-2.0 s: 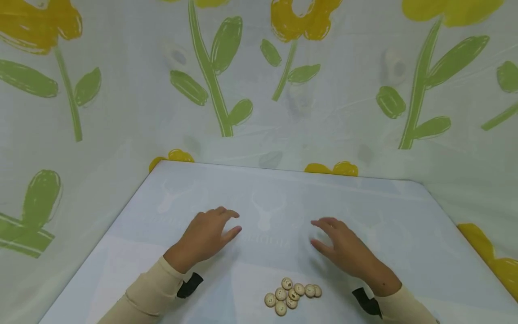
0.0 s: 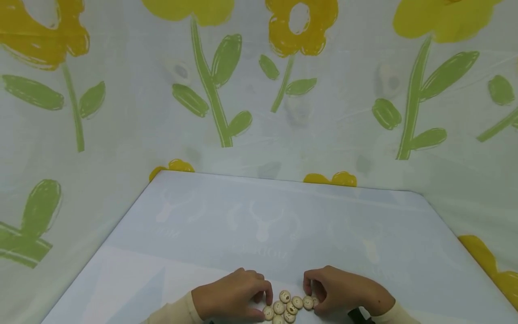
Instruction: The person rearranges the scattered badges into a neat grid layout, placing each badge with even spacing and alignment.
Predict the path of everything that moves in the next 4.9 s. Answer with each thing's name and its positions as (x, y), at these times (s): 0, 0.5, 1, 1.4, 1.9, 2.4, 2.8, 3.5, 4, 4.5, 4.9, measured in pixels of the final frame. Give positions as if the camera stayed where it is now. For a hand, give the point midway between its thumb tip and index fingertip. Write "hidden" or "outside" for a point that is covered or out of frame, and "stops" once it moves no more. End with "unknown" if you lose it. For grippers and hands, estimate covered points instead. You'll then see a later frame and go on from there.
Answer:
round wooden badge: (316, 302) (316, 302) (316, 302) (316, 302) (315, 301) (315, 296) (313, 294) (314, 280) (305, 265) (292, 255) (286, 253)
round wooden badge: (308, 302) (308, 302) (308, 302) (308, 302) (308, 302) (307, 297) (305, 294) stops
right hand: (310, 305) (311, 305) (311, 304) (312, 304) (311, 305) (311, 301) (308, 297) (310, 282) (301, 267) (289, 257) (283, 255)

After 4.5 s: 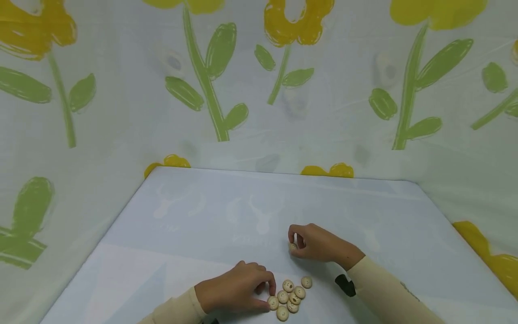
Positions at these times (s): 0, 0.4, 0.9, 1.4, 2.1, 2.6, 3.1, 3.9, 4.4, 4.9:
right hand: (289, 250) (284, 248) (283, 248) (286, 248) (298, 263) (302, 278) (303, 281) stops

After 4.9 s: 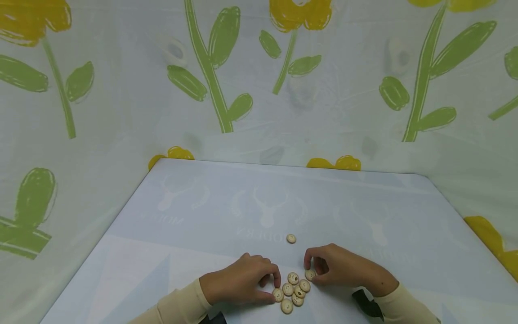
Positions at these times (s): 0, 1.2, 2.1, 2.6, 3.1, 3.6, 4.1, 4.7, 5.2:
round wooden badge: (311, 275) (307, 269) (308, 258) (304, 255) (304, 245) (302, 241) stops
right hand: (308, 277) (304, 272) (304, 261) (302, 258) (302, 249) (300, 245) (300, 244) (300, 244) (303, 251)

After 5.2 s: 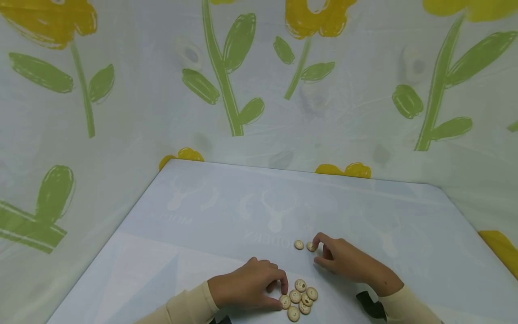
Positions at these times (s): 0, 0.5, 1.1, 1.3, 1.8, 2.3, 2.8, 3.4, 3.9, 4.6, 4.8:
round wooden badge with dark mark: (300, 285) (300, 285) (300, 285) (300, 285) (301, 286) (301, 286) (303, 285) (306, 279) (308, 273) (316, 261) (319, 257)
right hand: (312, 257) (308, 268) (298, 284) (298, 286) (298, 288) (298, 290) (300, 289) (303, 284) (307, 277) (314, 264) (317, 261)

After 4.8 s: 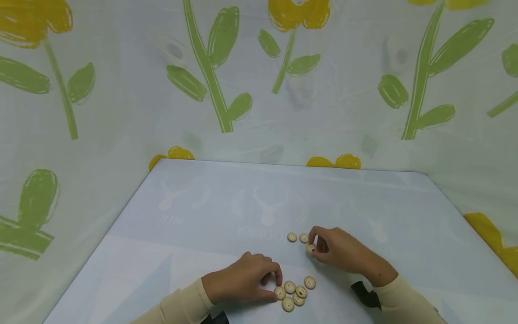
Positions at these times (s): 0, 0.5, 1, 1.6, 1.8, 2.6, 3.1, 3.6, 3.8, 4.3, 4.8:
round wooden badge with dark mark: (311, 248) (317, 244) (320, 241) stops
right hand: (309, 252) (315, 246) (318, 245) (316, 244) (316, 244) (316, 242) (316, 242) (314, 242) (314, 243) (310, 253) (307, 269)

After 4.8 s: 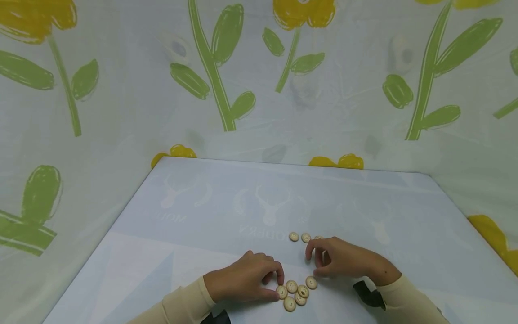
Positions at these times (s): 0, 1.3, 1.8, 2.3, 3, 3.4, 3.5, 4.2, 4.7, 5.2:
round wooden badge: (312, 283) (311, 283) (309, 281) (308, 280) (307, 278) (306, 278) (306, 279) (303, 270) (299, 255) (293, 251)
right hand: (310, 269) (311, 286) (308, 284) (307, 283) (305, 281) (305, 282) (305, 282) (302, 273) (297, 257) (292, 252)

